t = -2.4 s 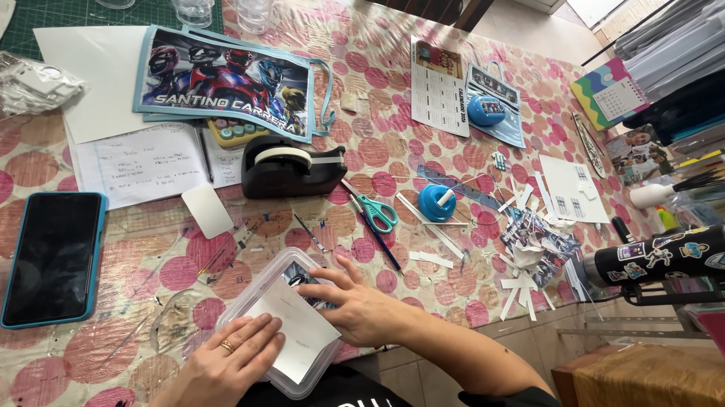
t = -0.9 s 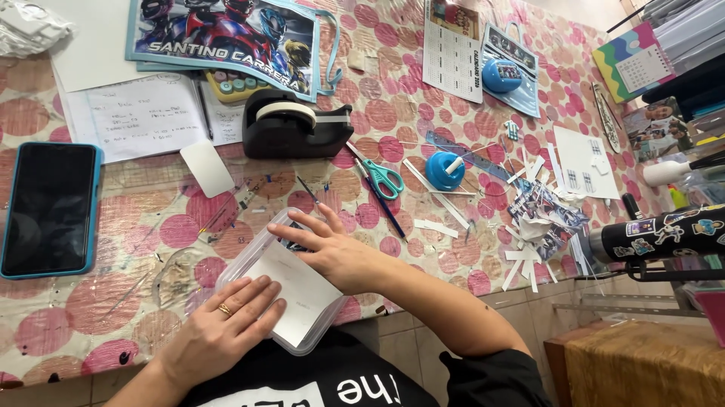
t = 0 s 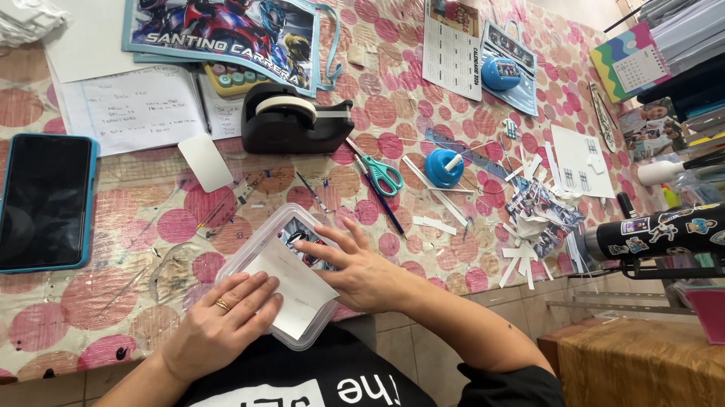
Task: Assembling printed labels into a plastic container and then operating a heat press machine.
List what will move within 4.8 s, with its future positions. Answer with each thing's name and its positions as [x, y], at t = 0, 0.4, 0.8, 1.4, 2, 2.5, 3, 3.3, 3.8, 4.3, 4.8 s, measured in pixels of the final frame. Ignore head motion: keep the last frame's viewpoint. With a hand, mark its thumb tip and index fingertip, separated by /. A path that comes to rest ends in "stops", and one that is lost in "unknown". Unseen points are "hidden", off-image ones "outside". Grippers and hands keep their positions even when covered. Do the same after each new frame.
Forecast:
right hand: [325, 284]/[310, 277] [336, 302]/[330, 297] [338, 316]/[337, 309] [304, 322]/[293, 302] [300, 261]/[283, 253] [296, 266]/[280, 260] [326, 270]/[301, 271] [326, 274]/[310, 278] [353, 292]/[336, 299] [358, 247]/[336, 257] [350, 303]/[335, 285]

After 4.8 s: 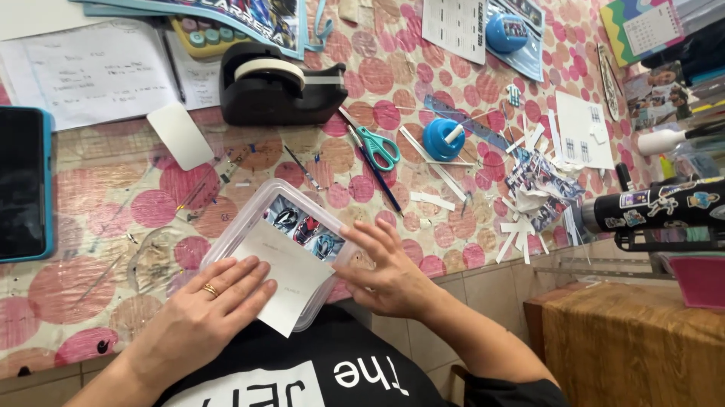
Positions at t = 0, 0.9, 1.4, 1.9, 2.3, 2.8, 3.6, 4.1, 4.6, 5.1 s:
printed sticker label with white backing paper: [279, 261] [275, 262] [275, 263] [276, 266] [276, 268] [274, 269] [274, 268] [275, 269] stops
right hand: [346, 287]/[330, 270] [350, 261]/[341, 242] [329, 246]/[307, 222] [285, 242]/[260, 224] [288, 247]/[275, 248] [315, 257]/[302, 265] [347, 289]/[325, 290] [289, 244]/[270, 233] [279, 250]/[265, 245] [299, 258]/[284, 259]

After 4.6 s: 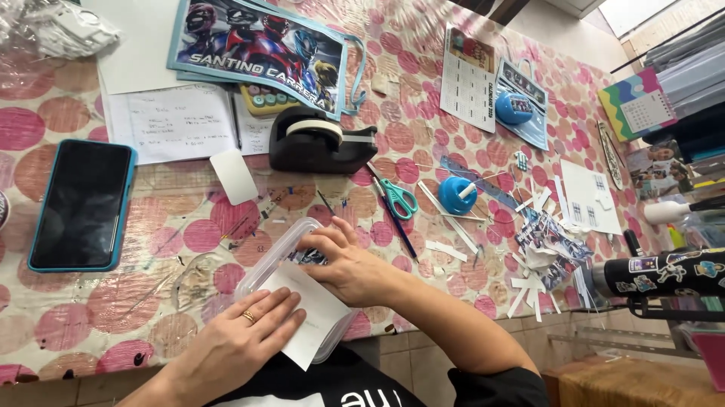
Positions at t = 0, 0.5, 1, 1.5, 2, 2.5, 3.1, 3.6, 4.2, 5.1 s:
right hand: [311, 281]/[298, 275] [327, 290]/[313, 289] [346, 311]/[331, 307] [362, 322]/[351, 325] [338, 269]/[318, 268] [306, 278]/[287, 269] [328, 295]/[312, 293] [348, 316]/[334, 316] [357, 324]/[342, 326] [305, 285]/[291, 280]

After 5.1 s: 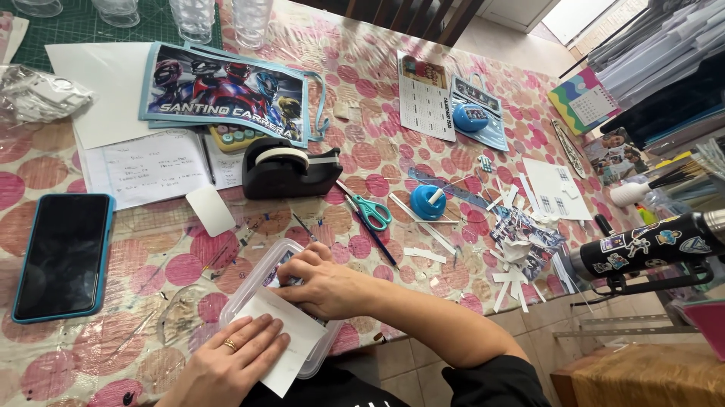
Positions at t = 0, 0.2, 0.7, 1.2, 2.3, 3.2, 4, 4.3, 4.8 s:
right hand: [289, 300]/[275, 298] [295, 303]/[280, 301] [319, 318]/[303, 320] [335, 343]/[321, 336] [289, 293]/[269, 293] [325, 316]/[304, 320] [333, 300]/[324, 307] [282, 292]/[259, 286] [294, 293]/[269, 297]

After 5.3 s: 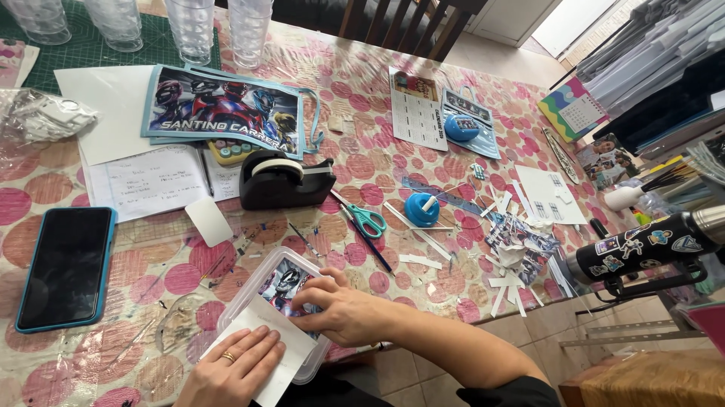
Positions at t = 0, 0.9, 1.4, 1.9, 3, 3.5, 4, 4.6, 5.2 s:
left hand: [264, 363]/[281, 345] [269, 364]/[285, 344] [266, 366]/[282, 346] [265, 364]/[282, 346] [266, 361]/[280, 346] [264, 366]/[280, 348] outside/[285, 354] [274, 375]/[288, 349] [276, 365]/[286, 344]
right hand: [315, 320]/[292, 327] [325, 324]/[301, 313] [288, 306]/[259, 303] [286, 306]/[258, 304] [318, 332]/[297, 331] [332, 350]/[315, 349] [314, 358]/[306, 347] [297, 299]/[269, 281] [298, 296]/[264, 290]

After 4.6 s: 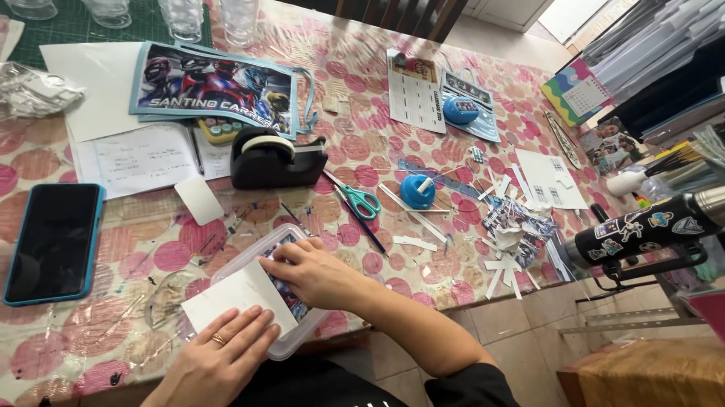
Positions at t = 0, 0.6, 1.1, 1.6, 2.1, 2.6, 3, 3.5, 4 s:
left hand: [262, 355]/[276, 329] [264, 345]/[275, 325] [257, 344]/[274, 323] stops
right hand: [287, 281]/[258, 262] [288, 278]/[254, 271] [296, 299]/[275, 292] [312, 325]/[290, 314] [313, 331]/[298, 328] [284, 284]/[257, 268] [282, 283]/[251, 269] [296, 293]/[269, 293] [325, 314]/[295, 322]

